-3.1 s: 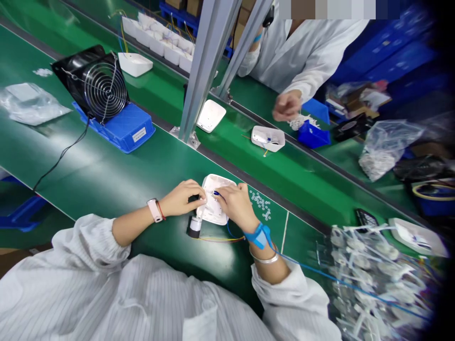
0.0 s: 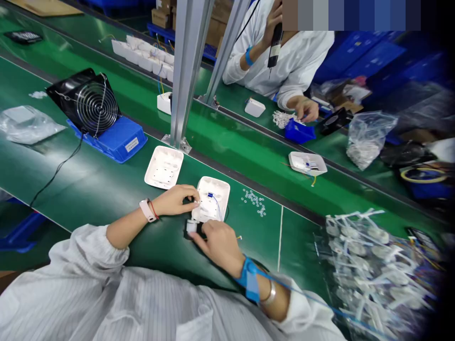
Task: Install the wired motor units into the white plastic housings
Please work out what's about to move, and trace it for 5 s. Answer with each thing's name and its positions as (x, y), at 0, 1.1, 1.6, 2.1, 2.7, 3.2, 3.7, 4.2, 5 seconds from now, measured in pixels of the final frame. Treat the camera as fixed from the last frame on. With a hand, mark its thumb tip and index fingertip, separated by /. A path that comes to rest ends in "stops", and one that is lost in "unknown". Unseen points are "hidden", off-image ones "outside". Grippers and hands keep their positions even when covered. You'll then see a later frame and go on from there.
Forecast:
white plastic housing: (213, 199) (211, 200) (223, 218) stops
wired motor unit: (194, 227) (224, 188) (229, 201) (232, 205) (228, 202) (227, 201) (226, 201) (228, 202) (231, 202)
left hand: (198, 205)/(201, 204) (208, 186)/(209, 187) (217, 197)/(218, 197) (221, 203)/(221, 203) (218, 205)/(220, 205) (214, 220)/(223, 198) (210, 221)/(224, 200) (211, 222)/(223, 202) (213, 225)/(226, 200)
right hand: (193, 230)/(205, 234) (225, 194)/(225, 185) (232, 206)/(231, 202) (236, 211)/(237, 209) (230, 209)/(228, 209) (223, 210)/(216, 208) (219, 211)/(214, 209) (216, 211)/(213, 211) (215, 211)/(214, 210)

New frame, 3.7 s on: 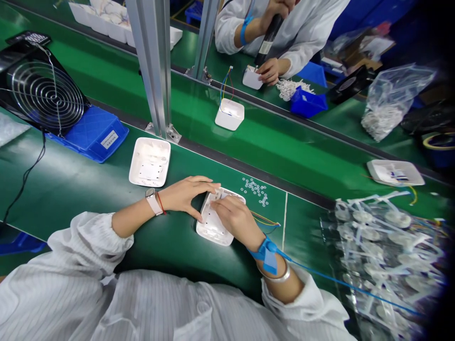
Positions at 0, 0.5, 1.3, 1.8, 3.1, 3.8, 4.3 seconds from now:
white plastic housing: (218, 219) (218, 219) (221, 218) (218, 215) (206, 220) (378, 305) (417, 116)
wired motor unit: (222, 196) (226, 197) (236, 202) (237, 208) (238, 220) hidden hidden
left hand: (204, 220)/(219, 195) (206, 221)/(218, 197) (207, 225)/(221, 195) (207, 210)/(218, 182) (210, 202)/(210, 187) (209, 211)/(215, 201) (211, 214)/(216, 206)
right hand: (214, 208)/(209, 206) (211, 208)/(208, 207) (209, 208)/(209, 206) (240, 197)/(237, 202) (230, 210)/(220, 187) (344, 194)/(307, 201) (378, 71)/(326, 82)

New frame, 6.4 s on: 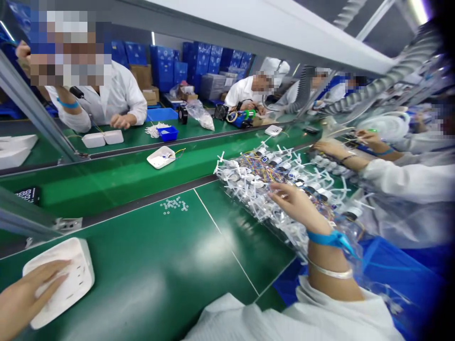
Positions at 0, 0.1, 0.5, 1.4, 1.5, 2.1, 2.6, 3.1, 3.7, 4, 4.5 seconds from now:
white plastic housing: hidden (81, 273) (116, 251) (117, 244) stops
wired motor unit: hidden hidden (300, 173) (185, 324) (176, 296) (170, 266) (172, 266) (171, 267) stops
right hand: (269, 192)/(267, 186) (260, 188)/(258, 179) (346, 158)/(349, 159) (182, 213)/(183, 214) (185, 203)/(190, 205) (184, 207)/(186, 211) (172, 233)/(172, 238) (169, 236)/(173, 237) stops

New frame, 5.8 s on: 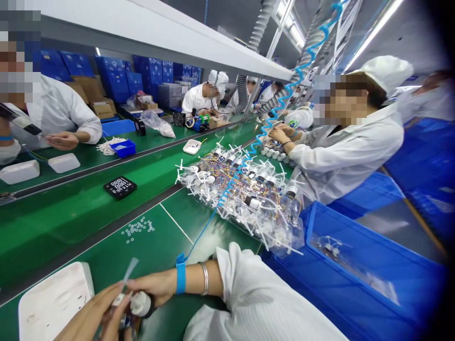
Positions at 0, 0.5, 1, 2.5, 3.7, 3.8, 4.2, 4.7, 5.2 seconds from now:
wired motor unit: hidden (149, 299) (127, 321) (87, 310) outside outside outside outside outside

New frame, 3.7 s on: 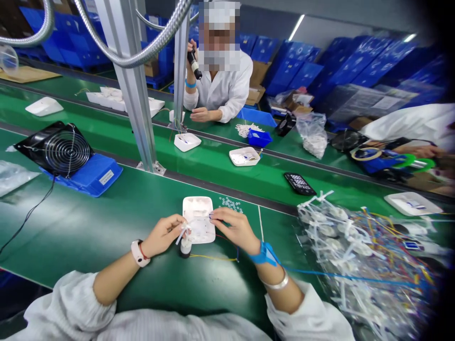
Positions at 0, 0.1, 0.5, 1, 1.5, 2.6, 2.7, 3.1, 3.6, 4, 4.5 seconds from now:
white plastic housing: (198, 219) (198, 219) (198, 219) (198, 219) (198, 219) (197, 218) (197, 219) (196, 221) (196, 221) (194, 223) (194, 227)
wired motor unit: (186, 246) (185, 248) (182, 243) (179, 242) (186, 247) (188, 253) (188, 255) (187, 258) (188, 258) (185, 259) (199, 243)
left hand: (185, 225)/(187, 230) (185, 225)/(186, 230) (182, 226)/(184, 230) (179, 227)/(182, 229) (187, 232)/(188, 237) (186, 226)/(189, 225) (186, 228)/(189, 226) (185, 230)/(189, 228) (185, 230)/(189, 229) (185, 230)/(186, 231) (182, 219)/(183, 221)
right hand: (212, 222)/(208, 221) (211, 222)/(206, 220) (211, 220)/(207, 213) (211, 211)/(205, 212) (212, 228)/(209, 222) (196, 217)/(197, 215) (196, 218)/(196, 216) (197, 219)/(194, 213) (200, 225)/(195, 214) (197, 243)/(200, 243) (199, 248)/(202, 244)

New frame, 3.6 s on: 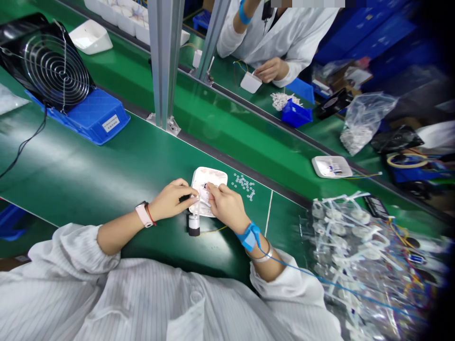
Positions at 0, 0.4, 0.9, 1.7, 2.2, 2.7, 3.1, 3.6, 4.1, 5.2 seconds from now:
white plastic housing: (209, 191) (208, 193) (209, 198) (212, 196) (213, 196) (213, 197) (213, 200) (216, 203) (213, 201) (208, 193)
wired motor unit: (194, 224) (193, 225) (210, 213) (215, 179) stops
left hand: (197, 199)/(200, 197) (197, 198)/(197, 199) (196, 187)/(196, 189) (203, 182)/(205, 181) (204, 181)/(205, 181) (203, 181)/(208, 180) (203, 182)/(206, 181) (203, 194)/(208, 179) (203, 200)/(214, 176) (197, 181)/(208, 174)
right hand: (211, 196)/(206, 183) (208, 214)/(210, 213) (209, 218)/(212, 214) (219, 185)/(219, 178) (220, 185)/(218, 182) (218, 188)/(218, 181) (209, 184)/(206, 184) (206, 188)/(203, 188) (205, 186)/(202, 189) (218, 194)/(216, 183)

